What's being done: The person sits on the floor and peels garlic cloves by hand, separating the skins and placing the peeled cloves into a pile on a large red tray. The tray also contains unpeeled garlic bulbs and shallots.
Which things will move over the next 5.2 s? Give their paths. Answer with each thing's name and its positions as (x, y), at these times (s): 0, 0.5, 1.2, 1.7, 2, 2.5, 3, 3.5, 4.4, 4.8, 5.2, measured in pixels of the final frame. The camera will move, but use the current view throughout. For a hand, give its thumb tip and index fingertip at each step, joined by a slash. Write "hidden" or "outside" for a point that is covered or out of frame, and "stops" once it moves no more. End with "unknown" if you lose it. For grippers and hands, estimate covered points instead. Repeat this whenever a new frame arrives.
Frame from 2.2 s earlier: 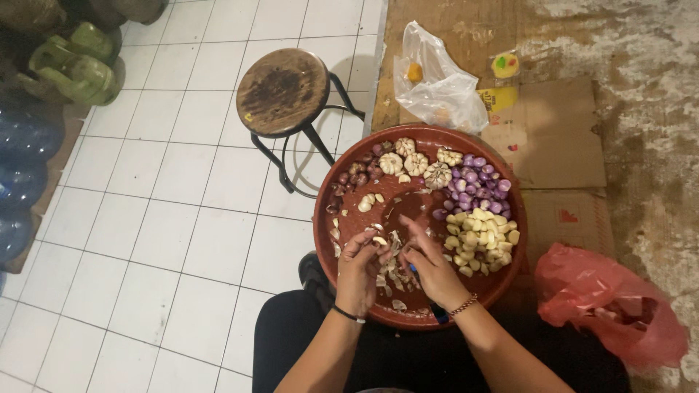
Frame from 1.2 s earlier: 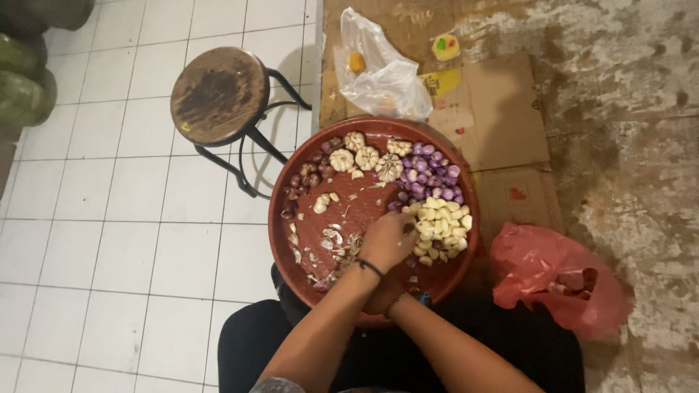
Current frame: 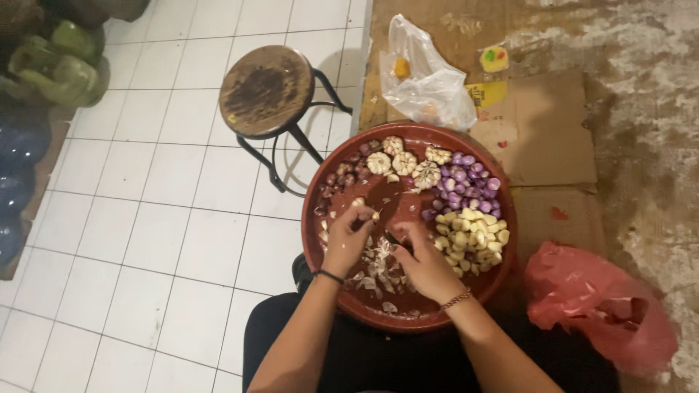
small knife with blue and black handle: (393, 240) (385, 248) (405, 276) (414, 289) (415, 289) (409, 290) (418, 281) (385, 252) (400, 270) (387, 254) (402, 271)
slender garlic clove: (375, 216) (376, 240) (382, 247) (382, 248) (384, 249) (382, 246) (367, 236) (373, 239) stops
left hand: (372, 222)/(373, 212) (376, 249)/(379, 241) (380, 254)/(383, 248) (377, 253)/(379, 246) (377, 254)/(382, 245) (382, 251)/(386, 237) (365, 240)/(370, 224) (372, 244)/(375, 235) (369, 244)/(371, 230) (371, 244)/(372, 238) (373, 245)/(374, 239)
right hand: (393, 245)/(395, 227) (388, 258)/(387, 244) (389, 257)/(393, 252) (389, 258)/(390, 251) (391, 255)/(389, 254) (392, 253)/(386, 253) (402, 238)/(397, 239) (383, 259)/(379, 238) (386, 258)/(383, 240) stops

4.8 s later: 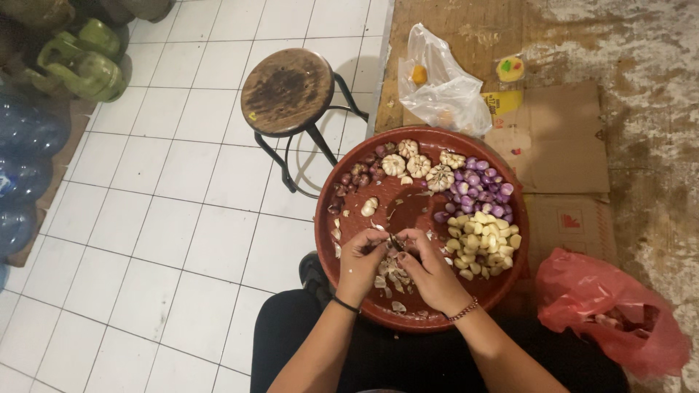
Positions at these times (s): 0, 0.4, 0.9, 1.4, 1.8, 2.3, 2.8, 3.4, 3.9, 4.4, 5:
small knife with blue and black handle: (404, 253) (418, 272) (425, 285) (424, 288) (425, 279) (422, 276) (428, 285) (416, 274) (403, 254) (400, 253) (433, 287)
right hand: (401, 257)/(398, 239) (403, 254)/(401, 241) (408, 251)/(398, 242) (408, 249)/(399, 242) (403, 261)/(395, 247) (402, 259)/(396, 241) (412, 245)/(407, 229) (400, 257)/(393, 243) (399, 260)/(397, 241) (402, 262)/(399, 241) (397, 265)/(394, 251)

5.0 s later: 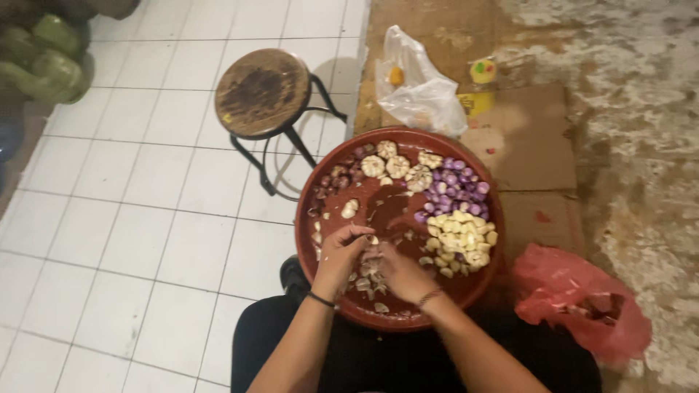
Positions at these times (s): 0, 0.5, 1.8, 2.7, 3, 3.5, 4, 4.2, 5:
small knife with blue and black handle: (413, 283) (435, 303) (403, 276) (402, 276) (399, 272) (403, 281) (400, 276) (410, 279) (429, 296)
slender garlic clove: (374, 239) (467, 215) hidden hidden hidden hidden hidden hidden hidden
small cluster of garlic cloves: (349, 209) (349, 209) (377, 239) (380, 242) (385, 241) (391, 236) (383, 239) (404, 235) (382, 205)
curved garlic clove: hidden hidden hidden hidden hidden hidden hidden (349, 237) (345, 261)
left hand: (369, 239)/(373, 232) (465, 216)/(466, 207) (376, 248)/(382, 232) (384, 251)/(384, 235) (382, 248)/(383, 232) (384, 248)/(387, 231) (367, 242)/(375, 234) (351, 244)/(353, 235) (343, 266)/(344, 257)
right hand: (377, 263)/(375, 248) (368, 294)/(363, 278) (392, 237)/(381, 230) (385, 238)/(380, 231) (397, 236)/(383, 227) (379, 241)/(381, 229) (383, 243)/(376, 234) (401, 237)/(396, 232) (396, 238)/(391, 229)

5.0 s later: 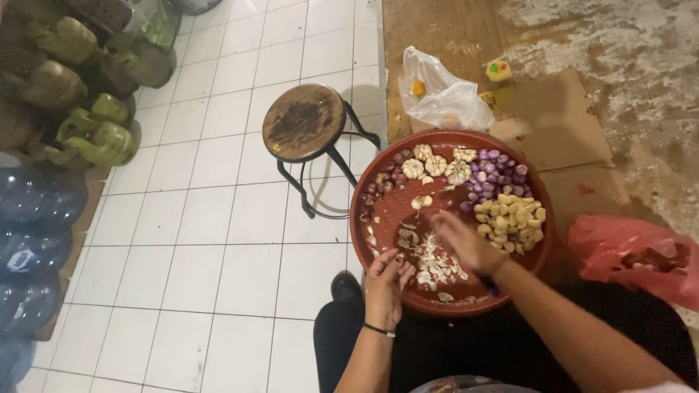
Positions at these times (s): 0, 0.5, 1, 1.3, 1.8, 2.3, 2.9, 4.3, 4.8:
small knife with blue and black handle: (484, 279) (446, 262) (447, 253) (443, 253) (457, 272) (472, 291) (458, 276) (436, 249) (437, 251)
curved garlic clove: (398, 257) (424, 253) (428, 249) (429, 252) (428, 259) (432, 261) (429, 254) (420, 246) (414, 243)
left hand: (397, 261)/(396, 253) (423, 255)/(423, 245) (425, 254)/(426, 249) (426, 258)/(426, 253) (428, 262)/(426, 260) (426, 264)/(429, 257) (428, 256)/(429, 246) (418, 253)/(416, 244) (410, 247)/(413, 238)
right hand: (442, 229)/(434, 223) (443, 266)/(438, 246) (441, 260)/(439, 246) (439, 258)/(438, 249) (435, 258)/(434, 251) (440, 257)/(437, 262) (442, 246)/(433, 251) (438, 254)/(430, 238) (438, 255)/(428, 239)

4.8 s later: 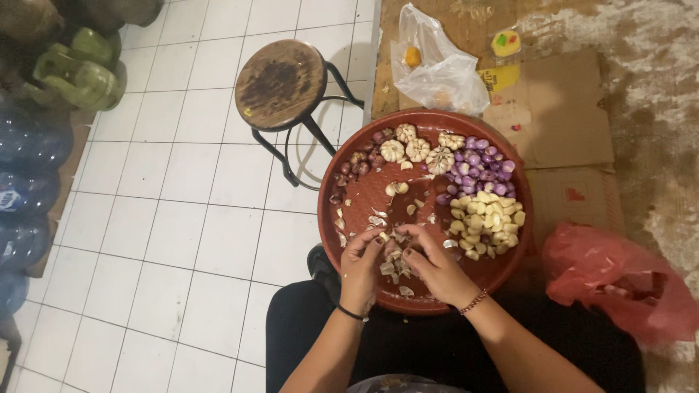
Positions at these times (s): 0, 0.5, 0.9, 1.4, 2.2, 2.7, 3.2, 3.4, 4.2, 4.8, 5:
small knife with blue and black handle: (405, 249) (406, 250) (422, 273) (424, 275) (405, 250) (402, 241) (409, 237) (423, 251) (472, 298) (465, 293) (468, 290)
curved garlic clove: (383, 236) (385, 237) (387, 234) (385, 235) (380, 235) (387, 237) (379, 237) (374, 234) (484, 199) hidden hidden
left hand: (378, 241)/(383, 231) (386, 243)/(388, 234) (386, 242)/(389, 231) (386, 244)/(386, 228) (379, 240)/(382, 227) (383, 242)/(386, 230) (379, 242)/(378, 227) (372, 240)/(369, 229) (487, 203)/(479, 196) (398, 185)/(398, 179) (382, 188)/(385, 180)
right hand: (406, 253)/(398, 234) (403, 255)/(393, 238) (404, 250)/(395, 235) (403, 251)/(392, 240) (398, 257)/(392, 239) (404, 251)/(399, 235) (408, 246)/(405, 230) (411, 242)/(409, 227) (394, 296)/(395, 277) (391, 279)/(389, 268) (398, 266)/(394, 256)

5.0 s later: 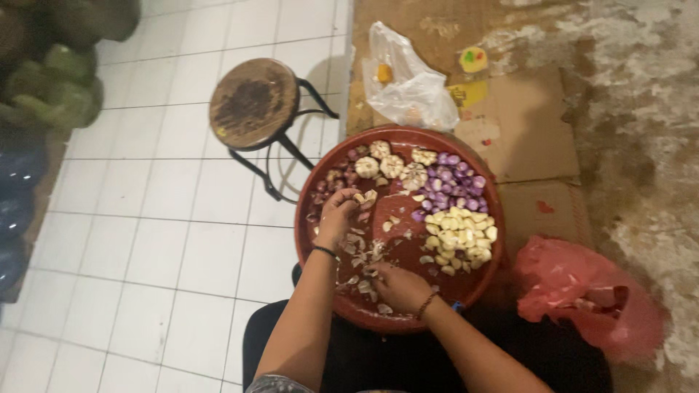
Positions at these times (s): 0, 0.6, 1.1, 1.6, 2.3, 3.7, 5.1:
small knife with blue and black handle: (441, 302) (409, 274) (383, 261) (381, 260) (411, 289) (379, 252) (413, 291)
small cluster of garlic cloves: (363, 198) (350, 226) (361, 245) (362, 243) (363, 251) (363, 247) (350, 238)
left hand: (355, 201)/(358, 193) (352, 230)/(355, 216) (360, 252)/(364, 235) (357, 247)/(365, 234) (357, 255)/(366, 236) (361, 255)/(368, 240) (350, 243)/(348, 230)
right hand: (372, 281)/(369, 270) (387, 250)/(385, 236) (376, 267)/(371, 244) (376, 265)/(372, 245) (390, 242)/(386, 233) (378, 262)/(373, 244) (389, 249)/(382, 236)

